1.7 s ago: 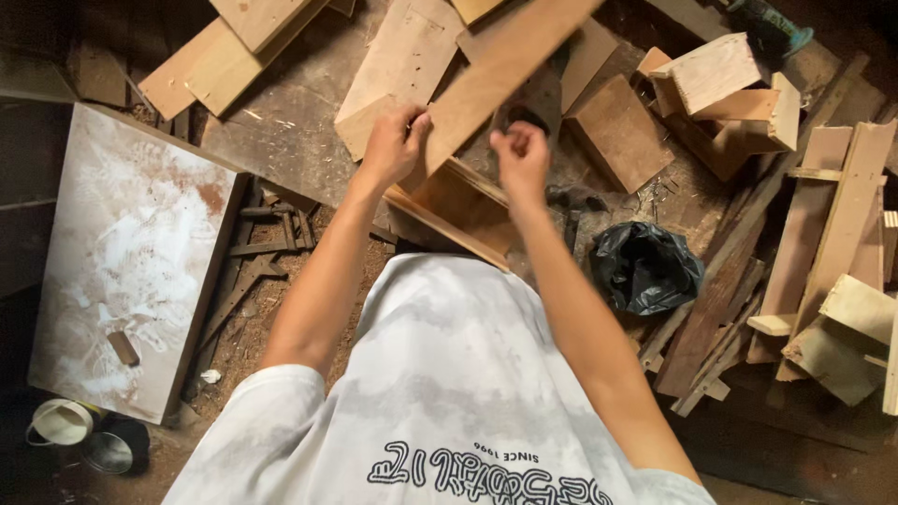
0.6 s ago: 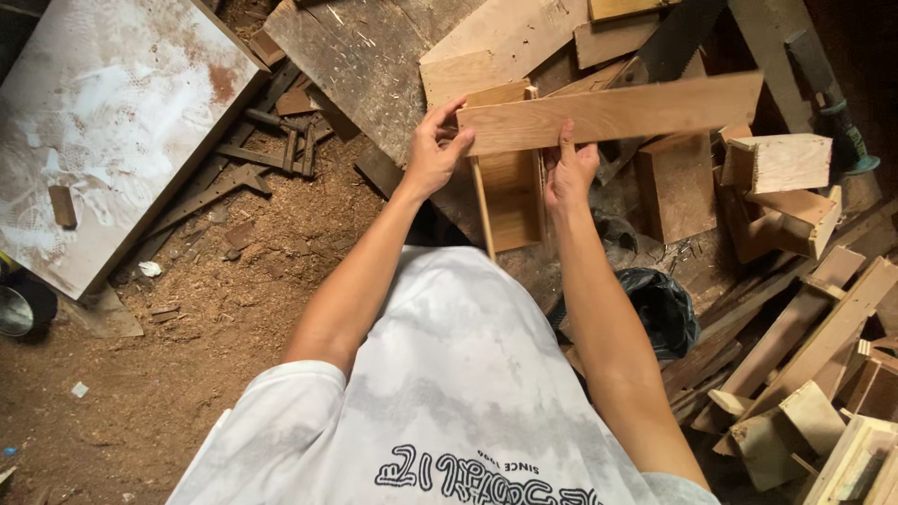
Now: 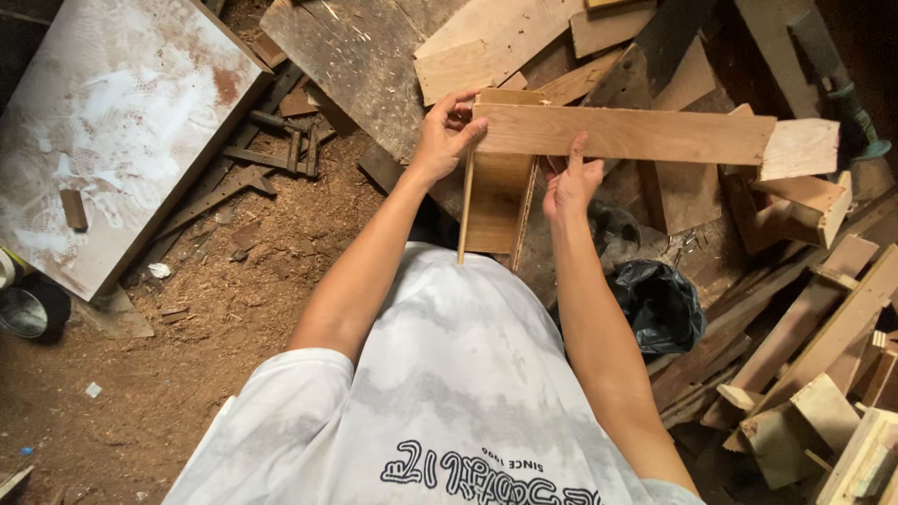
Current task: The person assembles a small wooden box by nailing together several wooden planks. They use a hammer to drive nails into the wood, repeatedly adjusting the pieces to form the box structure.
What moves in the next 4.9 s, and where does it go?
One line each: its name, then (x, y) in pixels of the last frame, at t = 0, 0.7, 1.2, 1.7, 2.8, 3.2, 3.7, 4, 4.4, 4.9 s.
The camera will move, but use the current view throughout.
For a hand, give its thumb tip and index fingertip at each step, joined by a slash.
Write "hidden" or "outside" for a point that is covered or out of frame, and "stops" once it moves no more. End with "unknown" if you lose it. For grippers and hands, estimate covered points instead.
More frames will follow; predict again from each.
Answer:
long wooden plank: (623, 135) (610, 141) (613, 139) (618, 138) (616, 145) (613, 155) (619, 158) (611, 181) (588, 142) (506, 32)
hand saw: (652, 63) (652, 63) (652, 63) (652, 63) (662, 34) (667, 33) (707, 6) (746, 45) (737, 114) (663, 113)
left hand: (486, 122)/(477, 92) (483, 115)/(475, 92) (483, 117)/(464, 83) (524, 117)/(517, 100) (521, 125)/(510, 110) (525, 129)/(511, 114) (532, 126)/(518, 115) (550, 138)/(537, 122) (528, 93)/(513, 91) (455, 56)/(450, 76)
right hand: (581, 135)/(585, 131) (577, 141)/(583, 135) (576, 139)/(584, 134) (587, 167)/(575, 176) (545, 92)/(578, 91) (550, 95)/(577, 98) (669, 9)/(652, 42) (656, 111)/(669, 114) (647, 161)/(660, 165) (580, 171)/(606, 174)

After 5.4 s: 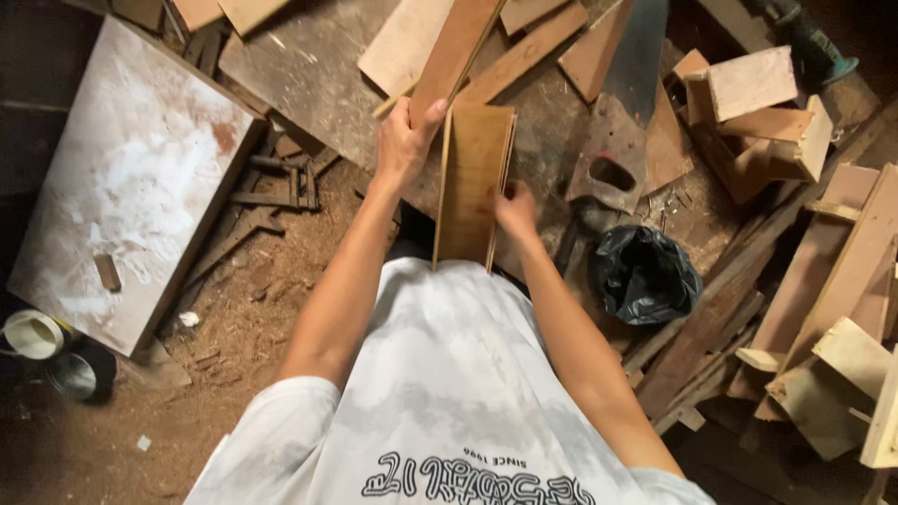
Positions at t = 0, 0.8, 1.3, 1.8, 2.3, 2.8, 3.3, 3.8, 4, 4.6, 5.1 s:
long wooden plank: (460, 39) (476, 25) (562, 64) (563, 70) (479, 24) (453, 11) (443, 50) stops
open-sided wooden box: (474, 182) (528, 150) (551, 183) (576, 193) (576, 179) (642, 173) (567, 150) (548, 143) (620, 116) (679, 155) (581, 160)
left hand: (443, 102)/(427, 115) (454, 81)/(431, 81) (490, 138)/(459, 104) (504, 129)/(479, 97) (466, 94)/(428, 83) (439, 102)/(387, 75) (486, 132)/(481, 79) (476, 115)/(479, 71) (487, 120)/(506, 64) (507, 145)/(526, 85) (501, 138)/(498, 103)
right hand: (489, 188)/(507, 181) (462, 187)/(529, 142) (484, 204)/(565, 178) (508, 197)/(571, 187) (529, 198)/(550, 166) (594, 188)/(548, 161) (548, 177)/(539, 170) (568, 198)/(570, 196) (538, 188)/(569, 159) (555, 170)/(563, 157) (565, 175)/(571, 171)

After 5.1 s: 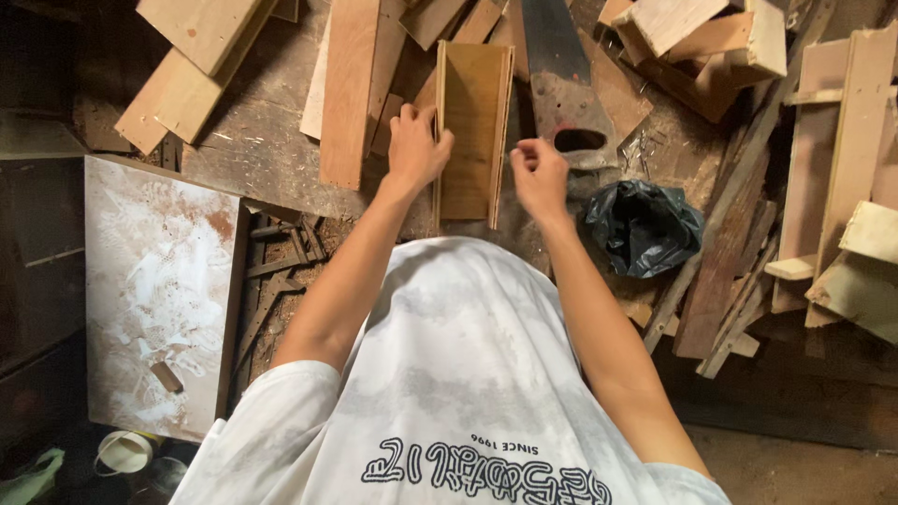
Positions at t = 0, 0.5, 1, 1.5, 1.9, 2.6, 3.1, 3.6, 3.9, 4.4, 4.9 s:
open-sided wooden box: (471, 133) (474, 128) (465, 133) (440, 129) (454, 118) (453, 99) (504, 82) (509, 85) (506, 119) (460, 107) (436, 103)
hand saw: (561, 79) (565, 83) (576, 69) (563, 60) stops
claw hammer: (557, 230) (557, 230) (557, 230) (559, 206) (547, 211) (543, 243) (543, 243) (543, 243) (543, 243) (543, 243) (503, 226)
left hand: (446, 135)/(433, 105) (448, 157)/(431, 124) (431, 162)/(429, 136) (419, 159)/(431, 164) (425, 142)/(428, 143) (440, 126)/(460, 125) (440, 123)/(459, 134) (463, 109)/(480, 139) (461, 158)/(417, 139) (429, 112)/(405, 62) (426, 100)/(388, 67)
right hand: (516, 148)/(523, 142) (541, 178)/(563, 146) (539, 127)/(561, 124) (537, 191)/(562, 179) (528, 206)/(543, 192) (512, 151)/(514, 126) (590, 83)/(574, 99) (592, 90)/(582, 99) (576, 95)/(579, 119) (537, 146)/(543, 147) (516, 212)/(520, 211)

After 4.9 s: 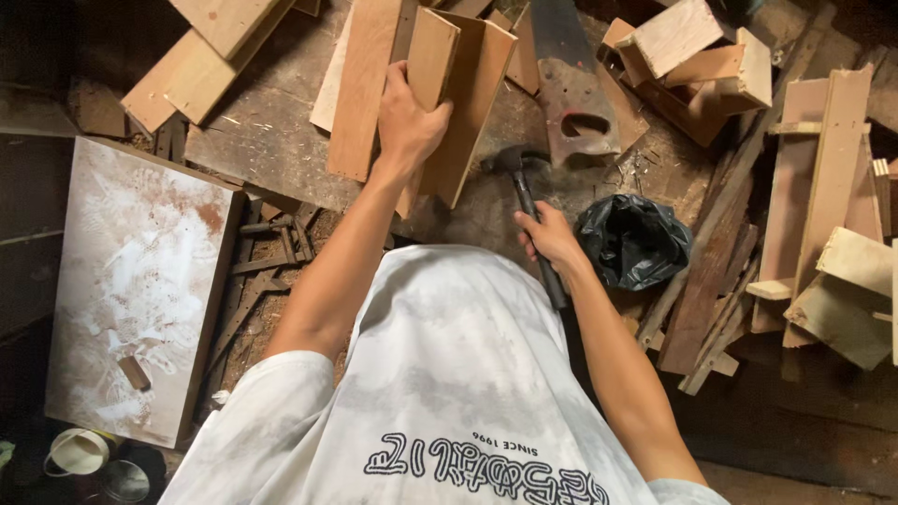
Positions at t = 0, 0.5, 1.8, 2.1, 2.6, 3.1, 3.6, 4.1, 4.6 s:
open-sided wooden box: (452, 105) (456, 108) (453, 133) (467, 119) (472, 125) (471, 128) (475, 130) (485, 124) (478, 135)
claw hammer: (530, 210) (509, 172) (536, 177) (537, 158) (534, 165) (545, 174) (546, 168) (547, 179) (538, 177)
left hand: (443, 101)/(409, 67) (459, 105)/(418, 68) (461, 133)/(429, 87) (468, 137)/(443, 90) (475, 134)/(452, 89) (465, 124)/(442, 82) (472, 147)/(460, 97) (471, 132)/(457, 84) (470, 136)/(448, 89)
right hand: (518, 219)/(522, 218) (520, 193)/(530, 192) (523, 205)/(534, 218) (521, 194)/(534, 202) (524, 200)/(537, 203) (528, 211)/(541, 210) (535, 208)/(550, 205) stops

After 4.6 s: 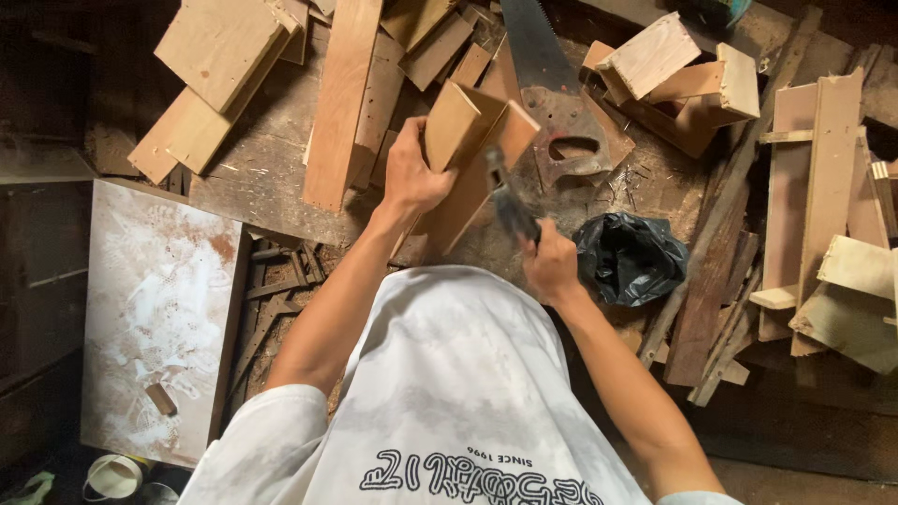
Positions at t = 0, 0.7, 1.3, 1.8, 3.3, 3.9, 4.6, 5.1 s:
open-sided wooden box: (460, 161) (465, 151) (457, 150) (421, 124) (399, 120) (404, 128) (398, 108) (415, 115)
claw hammer: (511, 208) (516, 207) (506, 214) (477, 221) (530, 223) (526, 225) (528, 227) (503, 210)
short wooden side plank: (480, 177) (491, 163) (481, 163) (468, 139) (468, 139) (443, 126) (436, 133) (436, 133)
left hand: (451, 164)/(428, 120) (457, 155)/(436, 112) (453, 150)/(428, 109) (435, 134)/(403, 100) (395, 129)/(376, 81) (410, 142)/(364, 95) (422, 98)/(367, 76) (424, 91)/(372, 64)
right hand: (521, 228)/(534, 222) (523, 232)/(536, 226) (520, 235)/(534, 222) (500, 245)/(511, 235) (508, 198)/(531, 202) (449, 192)/(455, 199) (523, 244)/(528, 239) (506, 236)/(518, 233)

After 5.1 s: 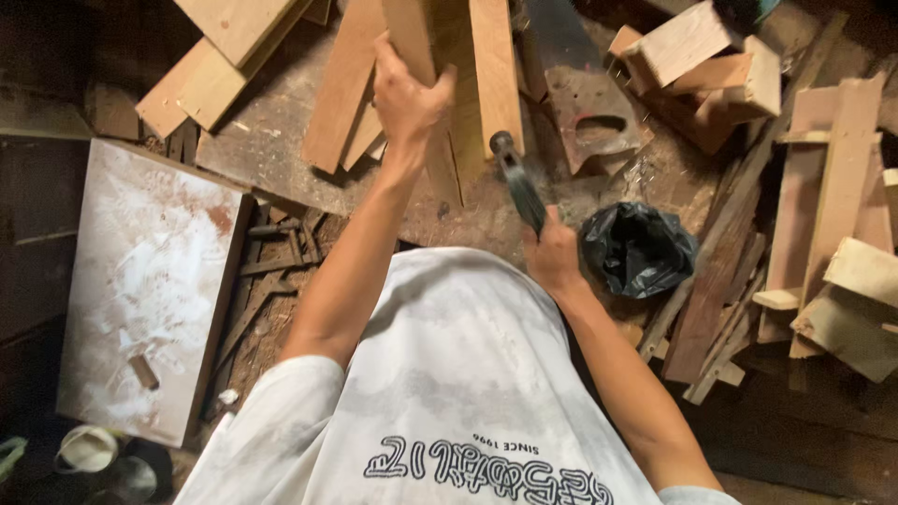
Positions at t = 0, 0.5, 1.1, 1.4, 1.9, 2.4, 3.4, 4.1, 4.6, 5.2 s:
open-sided wooden box: (441, 84) (434, 85) (414, 76) (415, 83) (423, 90) (408, 87) (492, 121) (484, 126) (466, 123) (456, 156)
claw hammer: (522, 189) (523, 200) (518, 203) (527, 198) (525, 194) (520, 197) (536, 254) (536, 254) (537, 231) (537, 211)
left hand: (453, 59)/(401, 28) (435, 73)/(393, 48) (428, 83)/(378, 51) (429, 82)/(376, 54) (435, 81)/(380, 47) (390, 70)/(354, 26) (470, 120)/(459, 125) (458, 125)/(450, 129) (438, 128)/(434, 113) (434, 159)/(425, 135)
right hand: (521, 218)/(532, 216) (518, 227)/(527, 225) (516, 224)/(523, 229) (521, 232)/(532, 229) (520, 226)/(530, 221) (514, 216)/(524, 223) (497, 140)/(494, 135) (498, 150)/(495, 149) (494, 146)/(489, 148) (528, 225)/(547, 208)

